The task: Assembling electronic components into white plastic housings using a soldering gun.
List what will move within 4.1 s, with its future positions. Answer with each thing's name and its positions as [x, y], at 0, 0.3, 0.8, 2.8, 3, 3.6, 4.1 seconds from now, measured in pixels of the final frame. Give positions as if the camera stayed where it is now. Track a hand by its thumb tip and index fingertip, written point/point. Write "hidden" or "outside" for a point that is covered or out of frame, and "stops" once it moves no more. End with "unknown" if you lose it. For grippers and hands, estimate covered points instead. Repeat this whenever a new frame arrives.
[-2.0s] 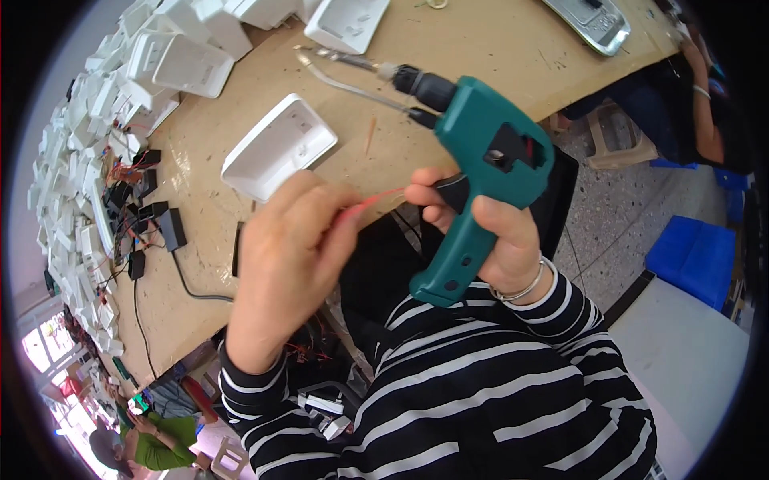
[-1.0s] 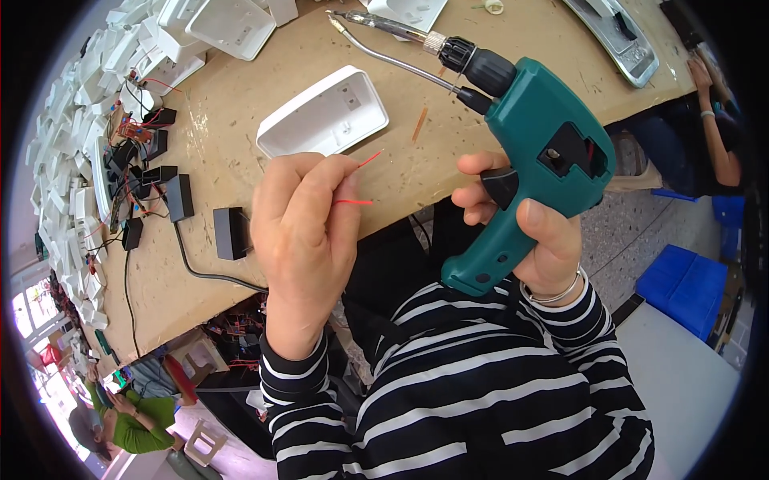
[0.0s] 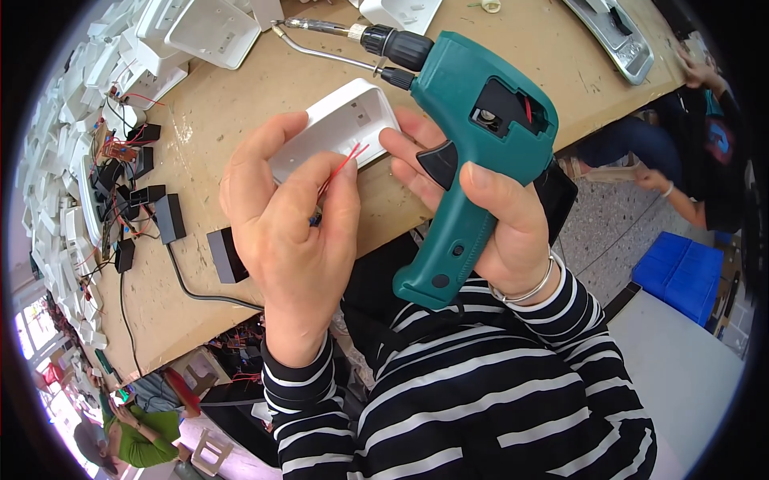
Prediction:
green soldering gun: [481, 114] [580, 194] [544, 263] [531, 224] stops
white plastic housing: [333, 130] [334, 131] [336, 120] [345, 119] stops
small circuit board with red wires: [318, 204] [320, 199] [336, 146] [342, 138] stops
left hand: [345, 172]/[336, 159] [342, 166]/[334, 158] [339, 140]/[332, 132] [337, 136]/[326, 126] unknown
right hand: [473, 163]/[433, 95] [529, 278]/[514, 166] [494, 314]/[516, 241] [492, 288]/[514, 211] stops

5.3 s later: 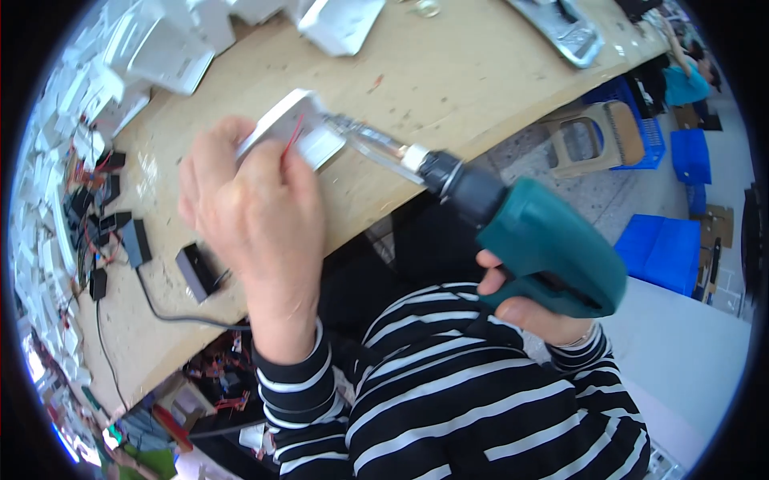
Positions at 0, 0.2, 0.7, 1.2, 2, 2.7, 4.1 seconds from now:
green soldering gun: [543, 242] [544, 235] [565, 215] [563, 212] [566, 215] [518, 241] [483, 206]
small circuit board with red wires: [286, 151] [277, 169] [288, 154] [300, 140] [298, 147] [291, 134] hidden
left hand: [283, 156]/[279, 149] [284, 162]/[279, 151] [313, 155]/[298, 145] [315, 178]/[318, 169] [304, 167]/[305, 162] [279, 148]/[282, 155] unknown
right hand: [488, 309]/[500, 231] [494, 306]/[503, 227] [515, 293]/[520, 193] [515, 292]/[524, 192] [519, 290]/[518, 204] [475, 295]/[485, 213] [462, 267]/[467, 180]

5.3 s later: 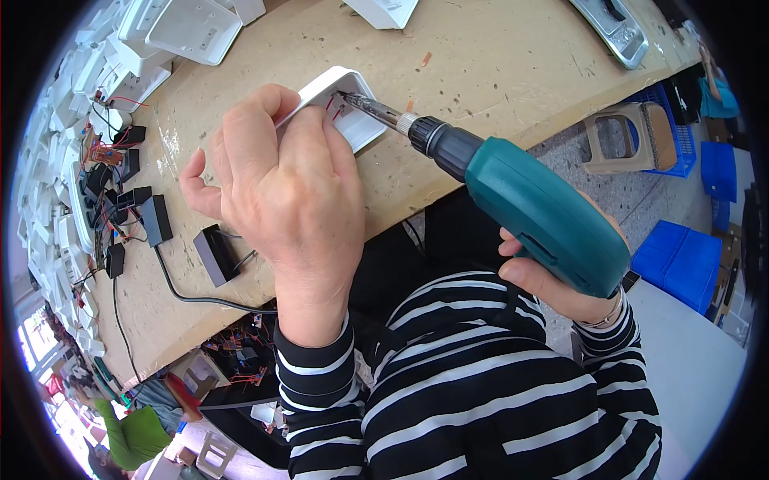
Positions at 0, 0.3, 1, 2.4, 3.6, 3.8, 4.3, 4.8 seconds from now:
green soldering gun: [532, 206] [532, 211] [550, 229] [577, 253] [544, 226] [541, 226] [540, 216] [543, 219]
small circuit board with red wires: hidden hidden [331, 110] [316, 134] [330, 132] [329, 132] [329, 132] [322, 135]
right hand: [497, 272]/[516, 180] [496, 273]/[515, 193] [505, 288]/[522, 204] [531, 304]/[546, 235] [493, 288]/[517, 211] stops

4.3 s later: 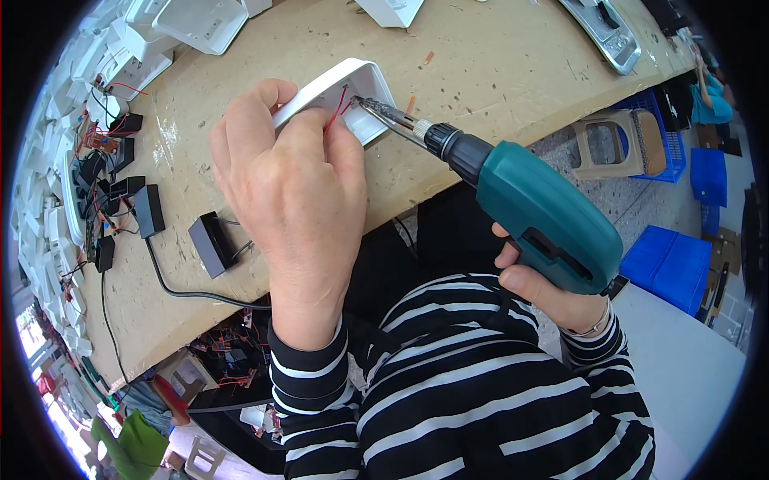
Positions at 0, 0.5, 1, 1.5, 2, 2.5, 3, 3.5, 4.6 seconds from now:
green soldering gun: [537, 208] [540, 210] [571, 234] [628, 210] [646, 206] [633, 181] [644, 186] [628, 155] [621, 160]
white plastic housing: [335, 106] [328, 109] [321, 113] [313, 118] [91, 207] [265, 420] hidden hidden hidden
small circuit board with red wires: [332, 121] [325, 123] [319, 125] [311, 128] hidden hidden hidden hidden hidden
white plastic housing: [201, 20] [201, 20] [201, 20] [201, 20] [201, 20] [201, 20] [201, 20] [220, 59] [302, 135]
right hand: [493, 275]/[511, 199] [494, 275]/[515, 199] [521, 305]/[533, 222] [592, 271]/[592, 178] [615, 249]/[625, 169] [608, 228]/[609, 140] [617, 229]/[616, 151] [607, 190]/[603, 128] [594, 201]/[592, 132]

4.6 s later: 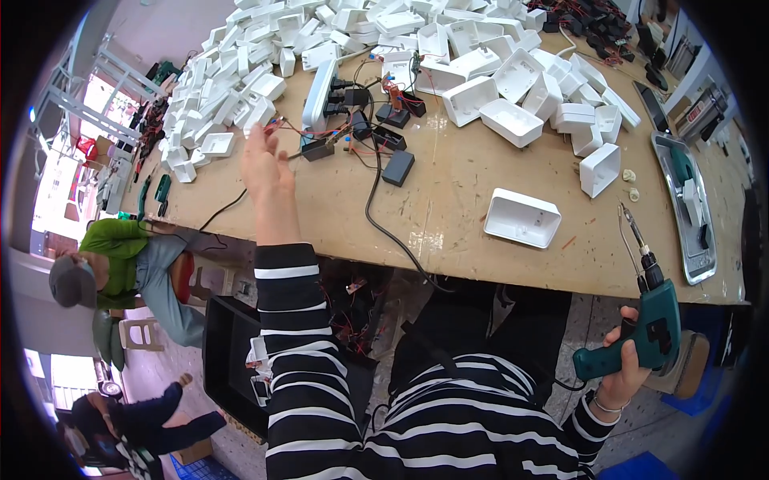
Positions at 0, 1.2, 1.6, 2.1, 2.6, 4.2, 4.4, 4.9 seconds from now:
green soldering gun: [655, 324] [594, 247] [601, 253] [590, 258] [596, 261] [632, 351] [620, 355] [602, 348]
small circuit board with red wires: hidden [507, 239] [514, 254] [517, 269] [513, 264] [529, 248] [528, 240] [525, 220]
left hand: [255, 126]/[263, 123] [503, 246]/[509, 238] [513, 258]/[522, 250] [512, 271]/[522, 264] [514, 264]/[514, 261] [522, 248]/[529, 239] [522, 243]/[526, 234] [518, 223]/[522, 217]
right hand: [629, 340]/[647, 304] [594, 260]/[573, 224] [598, 273]/[578, 235] [585, 286]/[559, 249] [588, 288]/[567, 250] [584, 374]/[611, 328] [579, 378]/[603, 336] [562, 368]/[591, 327]

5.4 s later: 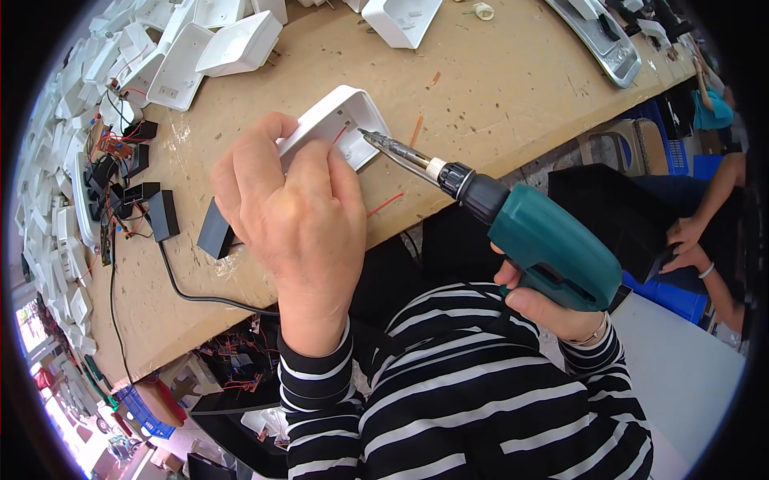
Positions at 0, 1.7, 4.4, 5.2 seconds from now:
green soldering gun: [544, 240] [534, 215] [536, 218] [588, 240]
small circuit board with red wires: [332, 146] [334, 144] [333, 143] [315, 217]
left hand: [321, 159]/[319, 153] [322, 153]/[321, 144] [319, 154]/[314, 140] [349, 204]/[341, 190]
right hand: [503, 295]/[514, 220] [497, 276]/[511, 196] [493, 281]/[510, 205] [540, 308]/[545, 231]

